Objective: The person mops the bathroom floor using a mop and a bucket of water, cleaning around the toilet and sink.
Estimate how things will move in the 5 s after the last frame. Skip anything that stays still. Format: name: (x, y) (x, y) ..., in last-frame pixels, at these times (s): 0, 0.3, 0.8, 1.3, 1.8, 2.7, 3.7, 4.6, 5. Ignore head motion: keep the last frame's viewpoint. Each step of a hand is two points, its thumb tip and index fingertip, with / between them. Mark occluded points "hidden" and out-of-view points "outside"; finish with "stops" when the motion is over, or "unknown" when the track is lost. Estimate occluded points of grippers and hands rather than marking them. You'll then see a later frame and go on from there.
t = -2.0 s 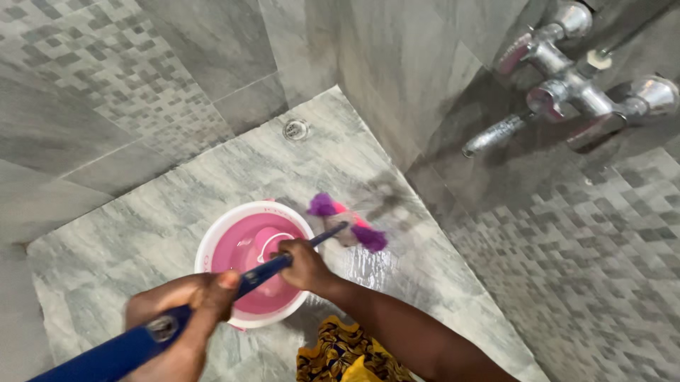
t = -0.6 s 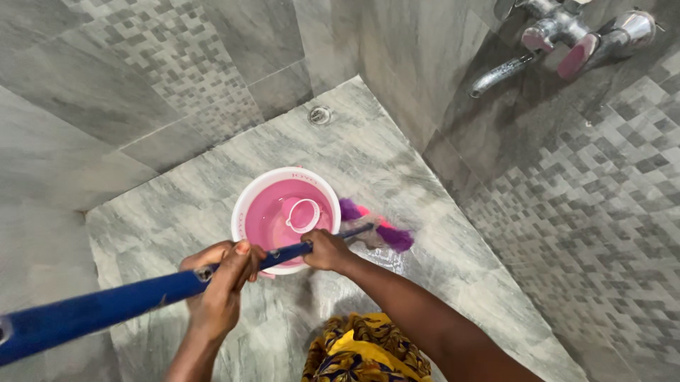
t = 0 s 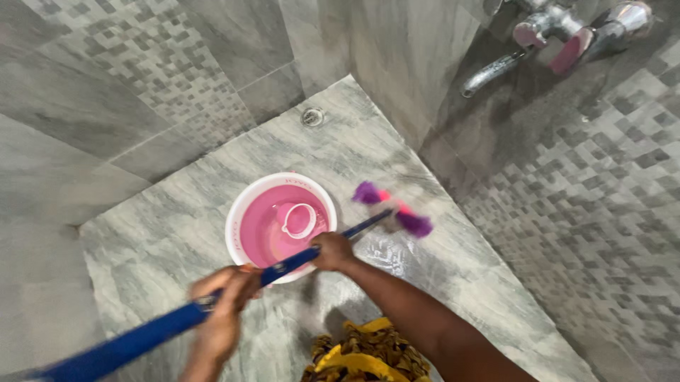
blue-handled mop with purple and pink head: (300, 259) (290, 264) (336, 227) (325, 216) (361, 198) (370, 164) (378, 218) (395, 241) (352, 239)
left hand: (246, 268)/(257, 281) (224, 256)/(227, 303) (314, 215)/(316, 246) (299, 186)/(300, 219) (342, 180)/(338, 208) (350, 125)/(346, 160) (365, 192)/(368, 212) (397, 219)/(394, 245) (339, 211)/(344, 237)
right hand: (310, 258)/(312, 251) (303, 268)/(304, 260) (339, 228)/(345, 224) (330, 220)/(334, 220) (358, 202)/(367, 199) (361, 171)/(374, 179) (367, 225)/(375, 230) (388, 248)/(394, 252) (347, 246)/(349, 245)

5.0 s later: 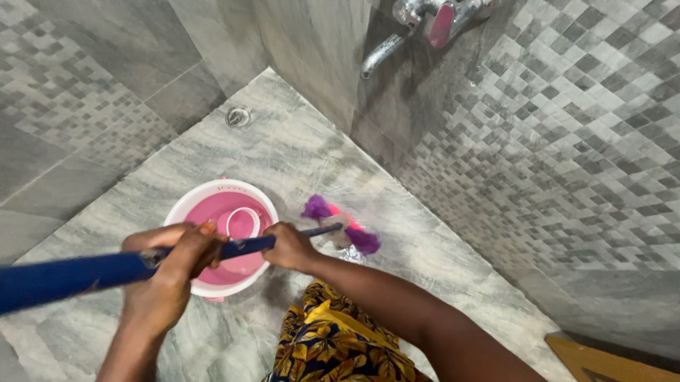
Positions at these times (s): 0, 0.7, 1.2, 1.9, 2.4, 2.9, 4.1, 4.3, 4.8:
blue-handled mop with purple and pink head: (255, 244) (286, 252) (247, 249) (221, 269) (268, 267) (233, 327) (262, 293) (244, 326) (287, 315)
left hand: (206, 226)/(220, 250) (254, 249)/(253, 277) (201, 255)/(213, 286) (144, 270)/(158, 309) (229, 287)/(242, 307) (149, 375)/outside (218, 340)/(235, 367) (180, 371)/outside (247, 366)/outside
right hand: (266, 248)/(268, 247) (295, 255)/(300, 256) (261, 244)/(267, 243) (246, 268)/(247, 265) (278, 259)/(286, 252) (255, 312)/(251, 307) (274, 276)/(276, 272) (267, 308)/(268, 305) (299, 294)/(300, 293)

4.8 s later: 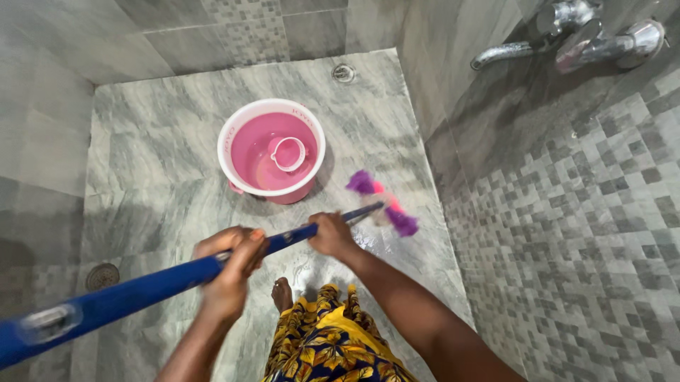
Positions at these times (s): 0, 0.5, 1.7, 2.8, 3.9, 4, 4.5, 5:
blue-handled mop with purple and pink head: (299, 235) (293, 283) (334, 279) (282, 290) (307, 284) (322, 280) (226, 364) (349, 309)
left hand: (257, 236)/(244, 267) (244, 283)/(242, 300) (322, 284)/(294, 317) (226, 307)/(224, 336) (272, 302)/(263, 331) (288, 297)/(276, 328) outside (325, 334)/(315, 361)
right hand: (311, 234)/(312, 234) (307, 284)/(305, 283) (329, 274)/(339, 277) (294, 289)/(297, 289) (318, 279)/(326, 275) (330, 271)/(336, 271) (245, 354)/(256, 352) (352, 301)/(362, 301)

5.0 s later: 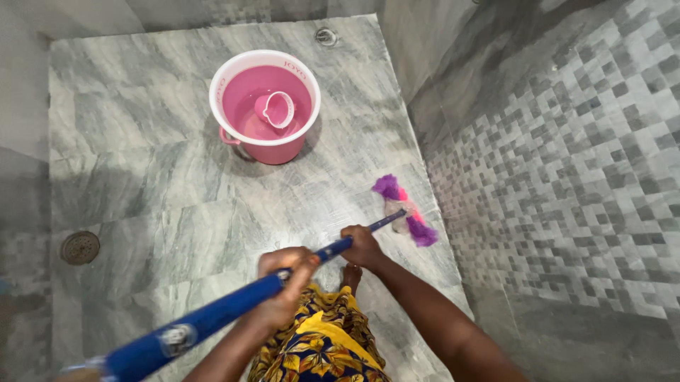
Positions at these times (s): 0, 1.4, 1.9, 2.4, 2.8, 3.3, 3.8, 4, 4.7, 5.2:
blue-handled mop with purple and pink head: (336, 247) (254, 286) (340, 283) (322, 332) (348, 311) (294, 370) (317, 330) (315, 319) outside outside
left hand: (317, 257)/(308, 282) (204, 309)/(192, 344) (321, 306)/(315, 334) outside (341, 366)/outside outside outside outside outside outside
right hand: (336, 249)/(346, 249) (265, 280)/(273, 281) (345, 277)/(346, 271) (321, 314)/(325, 313) (342, 297)/(347, 291) (298, 350)/(305, 348) (311, 305)/(316, 301) (311, 294)/(318, 290) (271, 365)/(273, 360) (279, 378)/(284, 373)

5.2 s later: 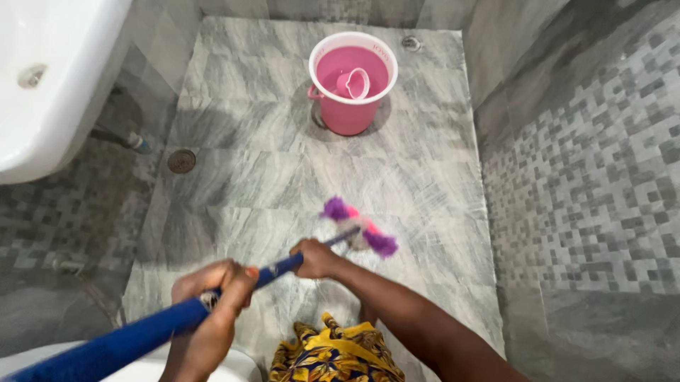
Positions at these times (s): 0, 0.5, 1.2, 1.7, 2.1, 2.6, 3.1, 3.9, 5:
blue-handled mop with purple and pink head: (285, 265) (325, 247) (312, 288) (367, 273) (347, 315) (402, 295) (426, 301) (503, 298) (496, 293)
left hand: (253, 274)/(239, 307) (304, 259)/(291, 287) (288, 293)/(270, 324) (358, 286)/(350, 310) (338, 347)/(322, 361) (386, 306)/(381, 340) (459, 318)/(447, 358) (523, 263)/(527, 288) (526, 255)/(512, 283)
right hand: (296, 269)/(300, 267) (334, 246)/(336, 245) (321, 286)/(321, 286) (358, 266)/(369, 267) (344, 300)/(348, 306) (394, 286)/(401, 289) (399, 285)/(408, 291) (471, 289)/(477, 298) (467, 290)/(472, 298)

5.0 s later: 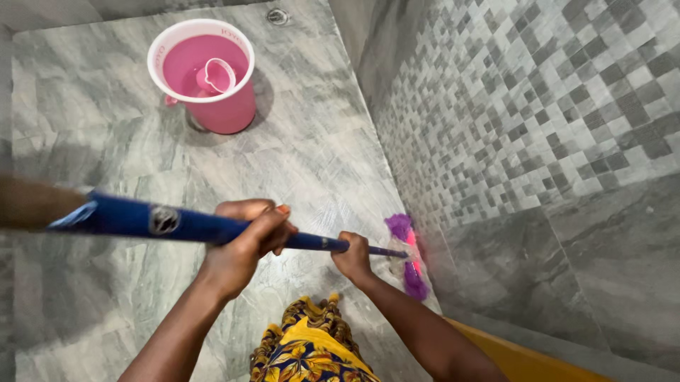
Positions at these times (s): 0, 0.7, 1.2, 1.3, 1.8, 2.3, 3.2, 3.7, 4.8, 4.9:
blue-handled mop with purple and pink head: (329, 244) (235, 257) (211, 290) (189, 312) (276, 230) (193, 278) (149, 320) (263, 259) (257, 285) (252, 284)
left hand: (285, 210)/(280, 241) (112, 285)/(107, 328) (81, 320)/(86, 349) (22, 349)/(37, 376) (217, 234)/(219, 264) (98, 317)/(72, 366) (8, 363)/outside (204, 290)/(205, 315) (198, 327)/(195, 357) (195, 324)/(192, 357)
right hand: (335, 245)/(341, 251) (255, 252)/(259, 252) (234, 287)/(238, 286) (217, 307)/(224, 305) (298, 232)/(303, 221) (228, 266)/(233, 266) (195, 302)/(198, 300) (277, 241)/(289, 244) (274, 265)/(286, 266) (272, 266)/(284, 266)

